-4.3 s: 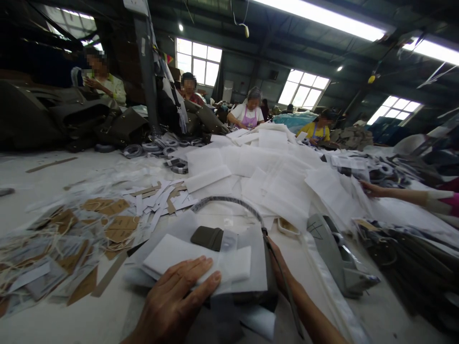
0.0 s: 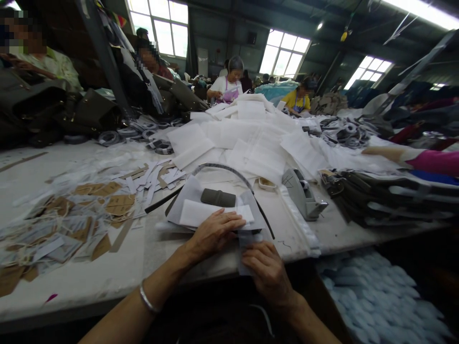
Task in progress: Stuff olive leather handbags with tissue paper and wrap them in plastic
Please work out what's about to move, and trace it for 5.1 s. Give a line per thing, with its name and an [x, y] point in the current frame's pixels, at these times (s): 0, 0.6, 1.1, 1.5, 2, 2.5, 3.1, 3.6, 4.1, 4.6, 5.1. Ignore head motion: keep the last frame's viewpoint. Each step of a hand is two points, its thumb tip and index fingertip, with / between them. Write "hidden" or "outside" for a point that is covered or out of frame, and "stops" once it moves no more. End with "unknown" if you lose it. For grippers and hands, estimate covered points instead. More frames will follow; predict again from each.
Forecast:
translucent white paper strip: [247, 254] [253, 249] [245, 247] [245, 252] [246, 267] [242, 258] [240, 218] [241, 215] [245, 214] stops
left hand: [233, 234]/[244, 224] [234, 233]/[243, 227] [234, 234]/[243, 221] [235, 234]/[242, 228] [237, 234]/[242, 232] [235, 235]/[241, 235] [235, 222]/[235, 230] [240, 224]/[242, 225] [248, 232]/[249, 224] stops
right hand: [253, 259]/[242, 263] [256, 213]/[250, 207] [239, 214]/[239, 205] [262, 217]/[257, 215] [255, 266]/[241, 265] [251, 254]/[239, 262] [240, 213]/[243, 220] [241, 214]/[244, 216] [252, 198]/[253, 198] [327, 194]/[323, 200] [330, 197]/[330, 201]

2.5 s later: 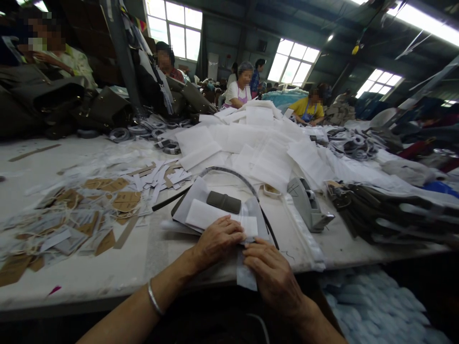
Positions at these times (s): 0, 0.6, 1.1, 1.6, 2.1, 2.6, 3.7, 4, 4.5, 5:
translucent white paper strip: [246, 266] [244, 224] [246, 221] [250, 221] [252, 220] [252, 223] [247, 224] [246, 222] [245, 220] [250, 223]
piece of clear tape: hidden hidden hidden hidden [327, 210] [334, 207] [243, 219] [244, 218] [244, 218] hidden
left hand: [239, 241]/[245, 241] [240, 228]/[239, 236] [245, 230]/[247, 231] [252, 239]/[254, 231] [252, 239]/[254, 232] [250, 240]/[253, 232] [250, 240]/[252, 231] [250, 239]/[252, 230] [252, 241]/[252, 231] [204, 222]/[206, 211]
right hand: [255, 263]/[243, 270] [245, 219]/[247, 226] [245, 220]/[248, 222] [257, 205]/[258, 204] [334, 206]/[329, 212] [337, 209]/[337, 214] [243, 221]/[245, 214] [241, 208]/[239, 198] [244, 208]/[241, 202] [220, 233]/[216, 214]

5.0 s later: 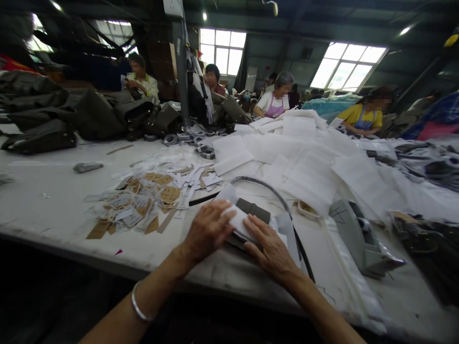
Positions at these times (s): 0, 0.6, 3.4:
olive handbag with white protective wrapping: [248, 223] [253, 241] [257, 242]
left hand: [233, 226]/[236, 216] [220, 251]/[223, 229] [210, 247]/[227, 238]
right hand: [247, 242]/[245, 222] [243, 260]/[237, 236] [235, 265]/[236, 246]

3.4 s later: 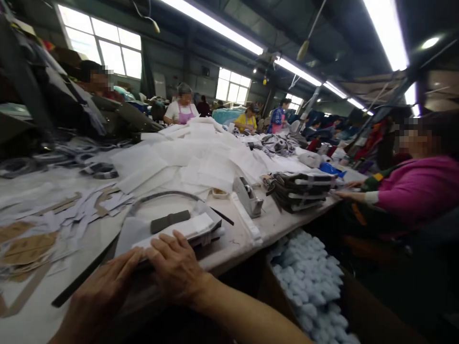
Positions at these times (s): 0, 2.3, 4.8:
olive handbag with white protective wrapping: [172, 239] [162, 245] [171, 240]
translucent white paper strip: [202, 226] hidden [193, 234]
left hand: [116, 278]/[139, 254] [118, 287]/[130, 266] unknown
right hand: [146, 273]/[146, 255] [156, 259]/[169, 250] [134, 221]/[134, 214]

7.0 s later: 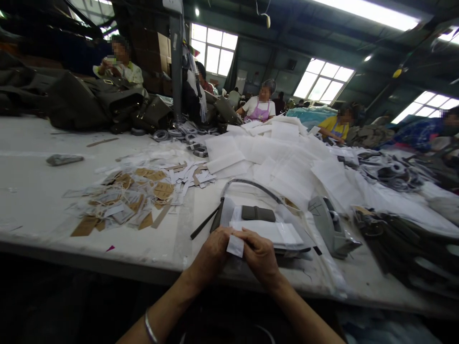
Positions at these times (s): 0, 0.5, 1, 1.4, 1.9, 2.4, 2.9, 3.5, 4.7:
translucent white paper strip: [236, 246] [242, 258] [233, 238] [236, 241] [235, 250] [233, 228] [237, 250] [229, 272] [234, 233]
left hand: [231, 245]/[237, 234] [229, 244]/[240, 235] [222, 241]/[236, 233] [221, 241]/[237, 233] [222, 244]/[240, 234] [224, 242]/[236, 233] [224, 244]/[241, 233] [226, 245]/[240, 233] [228, 243]/[236, 231]
right hand: [238, 239]/[231, 236] [246, 250]/[235, 251] [241, 210]/[239, 213] [242, 213]/[241, 208] [239, 284]/[238, 261] [231, 261]/[234, 258] [240, 275]/[239, 280] [230, 300]/[227, 308] [233, 244]/[236, 244]

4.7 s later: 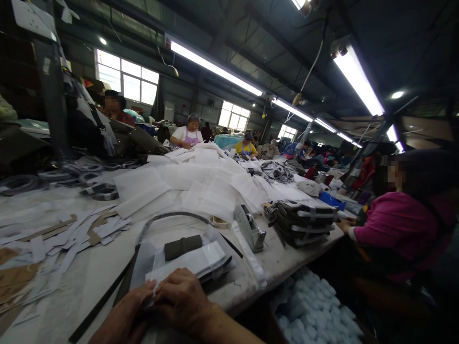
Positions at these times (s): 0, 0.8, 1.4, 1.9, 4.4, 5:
translucent white paper strip: [153, 291] outside [150, 339] [151, 301] [154, 279] [158, 281]
piece of clear tape: hidden hidden hidden hidden [255, 225] [268, 247]
left hand: [143, 312]/[154, 286] [146, 314]/[158, 306] [147, 313]/[158, 308] [143, 320]/[158, 304] [147, 315]/[160, 290] [147, 310]/[161, 288]
right hand: [151, 309]/[156, 305] [171, 333]/[160, 337] outside [155, 316]/[153, 324] [256, 217]/[256, 221] [269, 248]/[273, 252]

